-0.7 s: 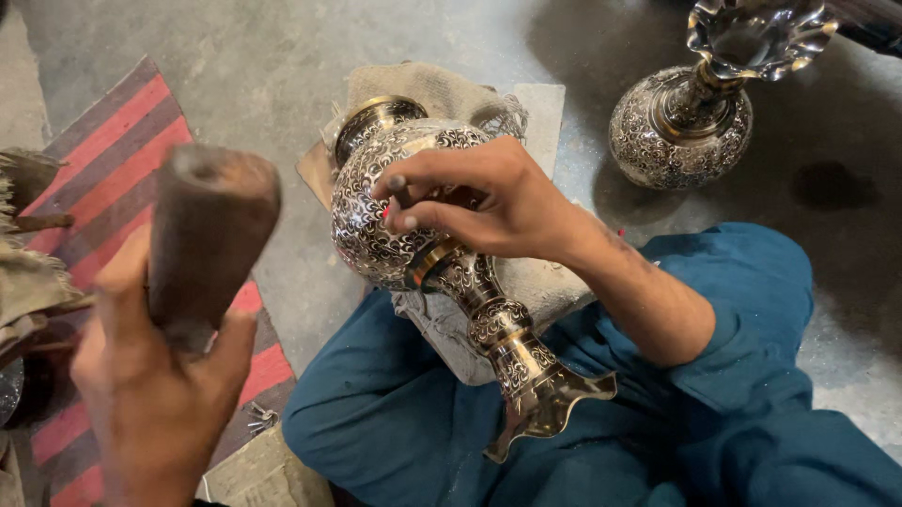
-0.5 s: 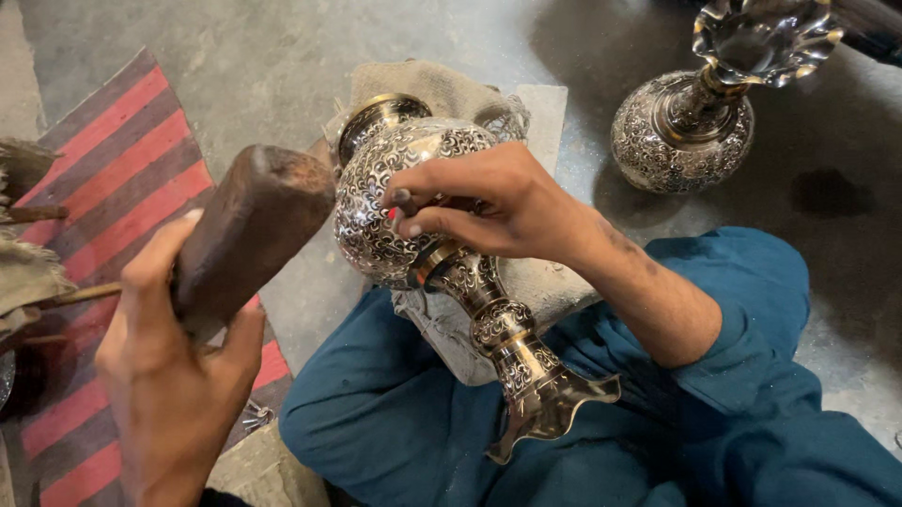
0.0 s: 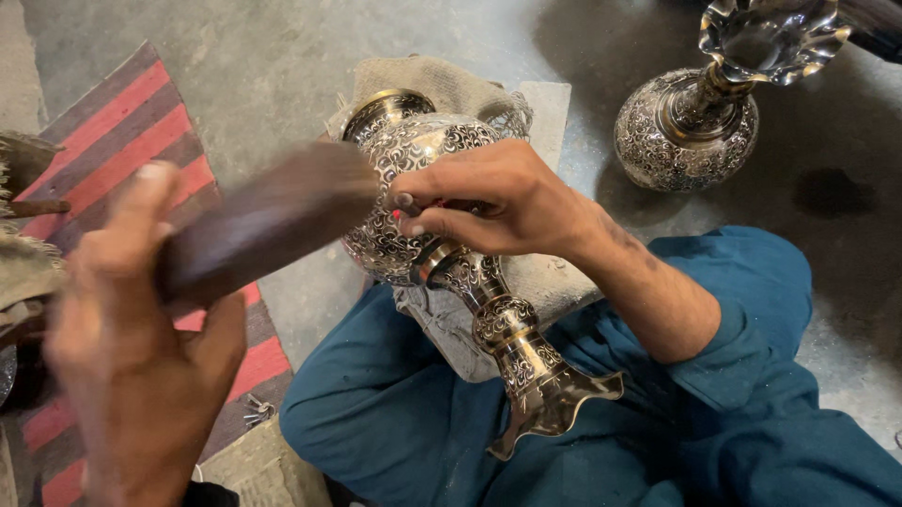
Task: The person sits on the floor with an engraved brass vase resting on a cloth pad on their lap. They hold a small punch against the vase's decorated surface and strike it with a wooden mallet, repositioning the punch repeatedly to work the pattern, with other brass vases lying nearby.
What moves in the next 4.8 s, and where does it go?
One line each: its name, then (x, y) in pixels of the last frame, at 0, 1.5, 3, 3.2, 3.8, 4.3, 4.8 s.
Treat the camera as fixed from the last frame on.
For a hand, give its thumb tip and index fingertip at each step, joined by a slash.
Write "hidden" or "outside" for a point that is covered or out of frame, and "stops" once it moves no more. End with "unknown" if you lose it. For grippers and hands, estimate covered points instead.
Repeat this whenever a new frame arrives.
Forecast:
dark wooden mallet: (261, 230) (197, 221) (288, 156) (317, 153) (298, 152) (291, 146) (277, 160)
small metal punch: (406, 206) (401, 197) (448, 166) (451, 167) (448, 169) (442, 173) (439, 174)
left hand: (223, 282)/(177, 179) (205, 252)/(191, 178) (199, 224)/(205, 95) (214, 236)/(219, 73) (211, 225)/(197, 54) (218, 225)/(160, 85) (169, 197)/(182, 109)
right hand: (420, 226)/(398, 203) (419, 213)/(392, 190) (435, 187)/(431, 152) (434, 191)/(433, 155) (430, 192)/(427, 161) (431, 192)/(424, 161) (432, 193)/(420, 162)

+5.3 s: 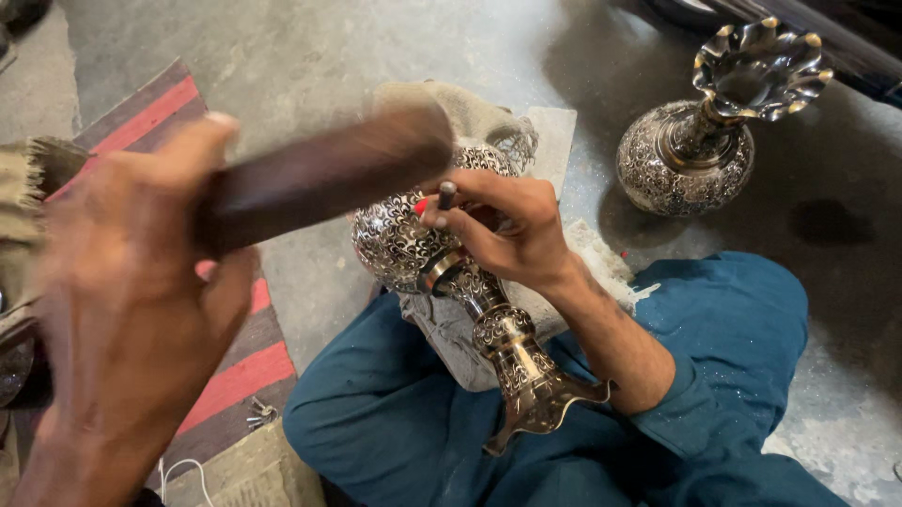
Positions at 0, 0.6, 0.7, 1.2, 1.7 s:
dark wooden mallet: (310, 180) (303, 202) (296, 179) (282, 157) (320, 215)
left hand: (253, 235)/(224, 137) (235, 232)/(248, 132) (257, 244)/(217, 129) (240, 223)/(244, 145) (280, 289)/(257, 190)
right hand: (440, 214)/(431, 181) (436, 218)/(425, 200) (437, 217)/(427, 199) (436, 216)/(422, 189) (444, 224)/(433, 195)

